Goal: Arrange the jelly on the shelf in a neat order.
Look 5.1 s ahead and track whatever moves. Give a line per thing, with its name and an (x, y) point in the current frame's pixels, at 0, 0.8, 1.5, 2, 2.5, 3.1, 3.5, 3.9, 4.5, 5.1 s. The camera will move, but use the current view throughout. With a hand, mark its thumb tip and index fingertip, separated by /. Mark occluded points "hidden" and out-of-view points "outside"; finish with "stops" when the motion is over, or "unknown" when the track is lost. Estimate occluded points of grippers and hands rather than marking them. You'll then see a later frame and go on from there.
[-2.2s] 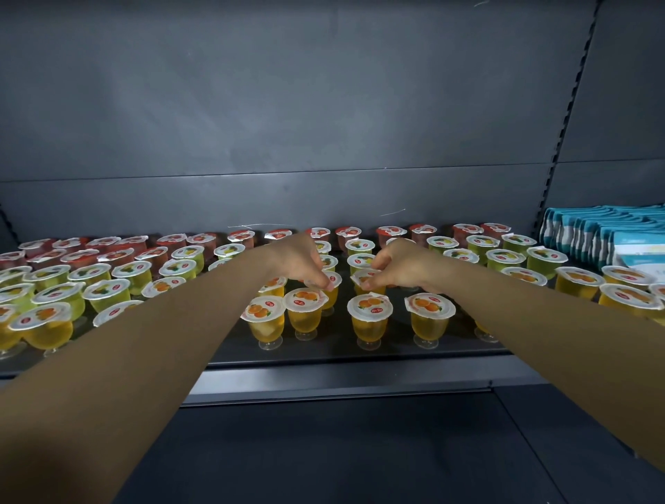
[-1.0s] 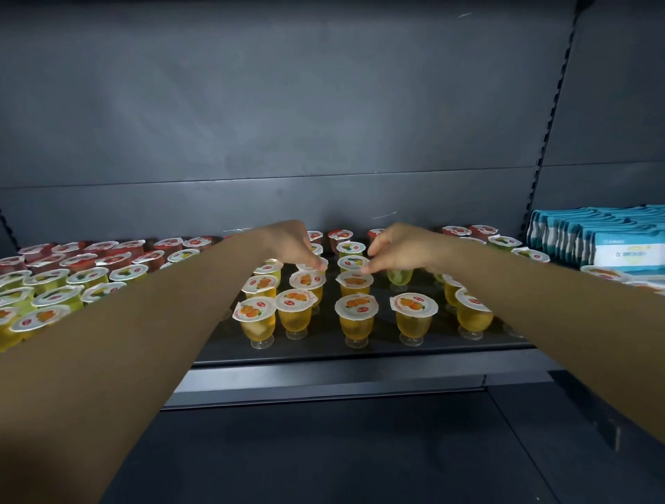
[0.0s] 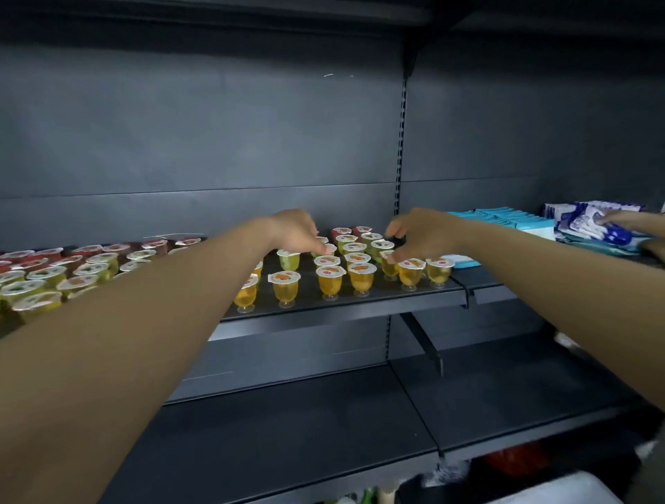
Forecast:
orange jelly cup: (327, 262) (327, 262) (316, 263) (306, 267) (290, 268) stops
orange jelly cup: (357, 260) (357, 260) (355, 255) (336, 260) (325, 262) stops
orange jelly cup: (391, 263) (391, 263) (391, 263) (391, 263) (391, 263) (391, 263) (391, 263) (398, 256) (382, 259) (373, 259)
orange jelly cup: (420, 256) (420, 256) (420, 256) (420, 256) (420, 256) (420, 256) (420, 256) (421, 256) (407, 255) (398, 255)
left hand: (332, 246)/(314, 240) (344, 257)/(328, 259) (327, 261)/(320, 258) (312, 264)/(314, 258) (296, 267)/(299, 258) (354, 231)/(345, 222) (397, 249)/(393, 234) (394, 263)/(395, 251) (380, 262)/(379, 251) (369, 262)/(371, 252)
right hand: (383, 256)/(384, 234) (367, 262)/(348, 245) (357, 260)/(339, 253) (340, 264)/(324, 254) (330, 264)/(316, 255) (393, 234)/(383, 224) (426, 244)/(416, 236) (418, 257)/(410, 252) (405, 257)/(396, 250) (395, 258)/(391, 256)

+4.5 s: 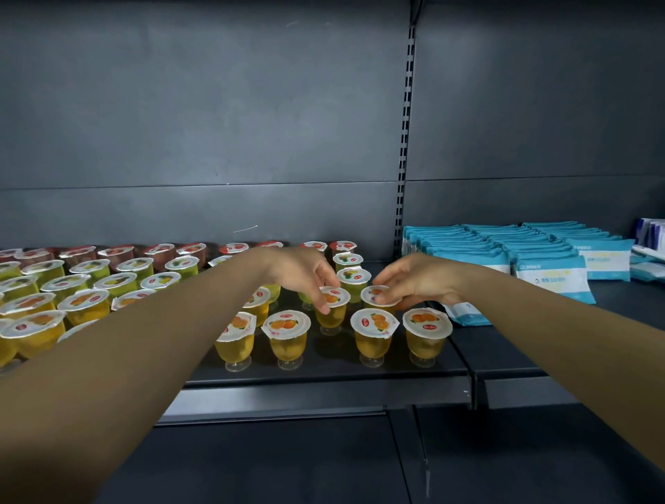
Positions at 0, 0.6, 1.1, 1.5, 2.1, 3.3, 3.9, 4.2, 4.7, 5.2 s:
orange jelly cup: (331, 307) (317, 305) (312, 305) (312, 304) (309, 303) hidden hidden hidden hidden hidden
orange jelly cup: (380, 300) (363, 301) (358, 301) (357, 302) (357, 305) hidden hidden hidden hidden hidden
left hand: (332, 308)/(343, 287) (315, 308)/(329, 288) (311, 308)/(322, 286) (312, 308)/(322, 285) (279, 260)/(274, 239) outside outside outside outside outside
right hand: (376, 303)/(370, 287) (358, 303)/(358, 298) (353, 302)/(354, 300) (353, 305)/(354, 301) (341, 252)/(347, 223) outside outside outside outside outside

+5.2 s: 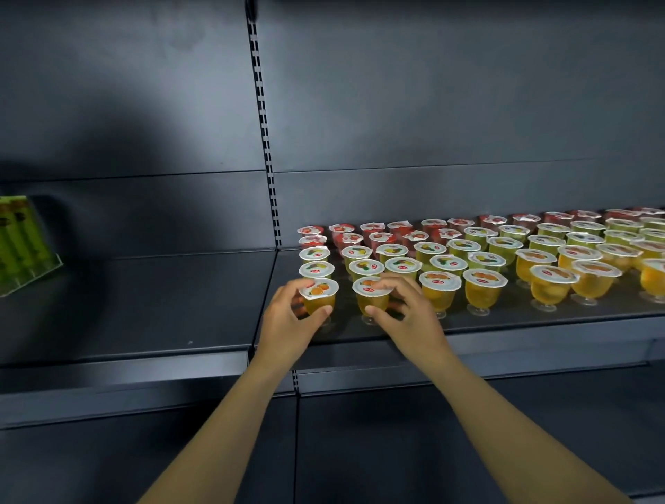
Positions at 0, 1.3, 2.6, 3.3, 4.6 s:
orange jelly cup: (439, 291) (441, 289) (422, 292) hidden (423, 292)
orange jelly cup: (483, 288) (485, 286) (467, 290) stops
orange jelly cup: (593, 280) (593, 280) (593, 280) hidden (579, 277)
left hand: (328, 306)/(314, 278) (465, 301)/(441, 269) (437, 299)/(414, 269) (528, 315)/(503, 265) (577, 286)/(546, 264)
right hand: (366, 310)/(369, 286) (493, 304)/(488, 271) (471, 306)/(468, 276) (640, 310)/(614, 260) (595, 284)/(592, 268)

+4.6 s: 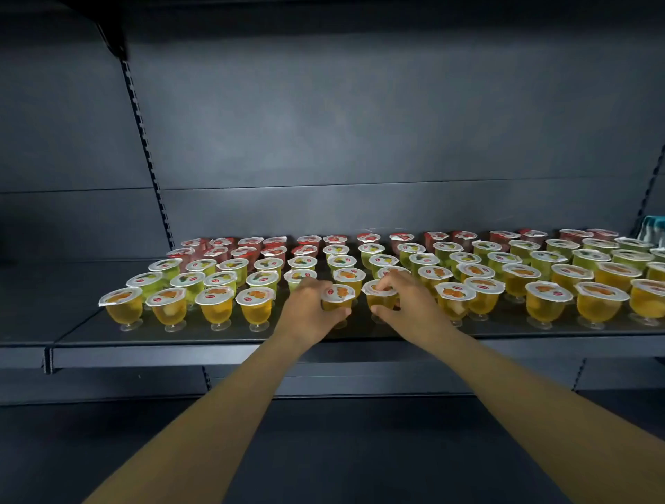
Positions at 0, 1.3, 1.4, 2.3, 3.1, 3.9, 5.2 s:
orange jelly cup: (337, 300) (304, 304) stops
orange jelly cup: (380, 297) (348, 302) (347, 302) hidden (349, 304) stops
orange jelly cup: (454, 299) (454, 299) (454, 299) (454, 299) (458, 301) (404, 302) (400, 302)
orange jelly cup: (483, 295) (483, 295) (483, 295) (483, 295) (489, 295) (450, 300) (450, 299)
left hand: (348, 305)/(337, 284) (309, 305)/(296, 292) (312, 304)/(302, 277) (471, 387)/(436, 307) (486, 310)/(453, 279) (415, 305)/(398, 294) (440, 290)/(419, 255)
right hand: (373, 304)/(375, 289) (341, 308)/(340, 284) (345, 309)/(344, 279) (628, 382)/(599, 307) (509, 298)/(494, 264) (451, 302)/(443, 288) (496, 283)/(486, 250)

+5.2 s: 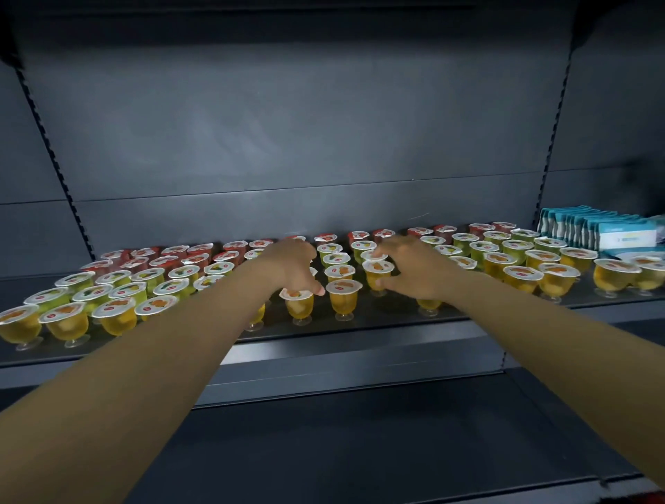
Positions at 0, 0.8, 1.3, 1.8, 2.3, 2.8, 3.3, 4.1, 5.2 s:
orange jelly cup: (428, 302) (428, 302) (432, 291) (403, 291) stops
orange jelly cup: (474, 287) (474, 287) (473, 287) (433, 289) stops
orange jelly cup: (522, 280) (522, 280) (522, 280) (522, 280) (522, 280) (522, 280) (522, 280) (502, 285) (487, 282)
orange jelly cup: (558, 279) (558, 279) (558, 279) (558, 279) (558, 279) (558, 279) (558, 279) (544, 279) (531, 281)
left hand: (326, 288)/(314, 256) (476, 286)/(441, 243) (446, 289)/(424, 275) (410, 288)/(398, 279) (404, 287)/(399, 282) (425, 285)/(410, 257) (520, 284)/(503, 251) (514, 294)/(494, 268) (499, 291)/(475, 256)
right hand: (373, 278)/(369, 249) (533, 277)/(512, 242) (473, 290)/(463, 273) (428, 293)/(424, 278) (423, 294)/(419, 275) (452, 283)/(443, 257) (553, 281)/(534, 251) (535, 289)/(538, 270) (540, 290)/(539, 259)

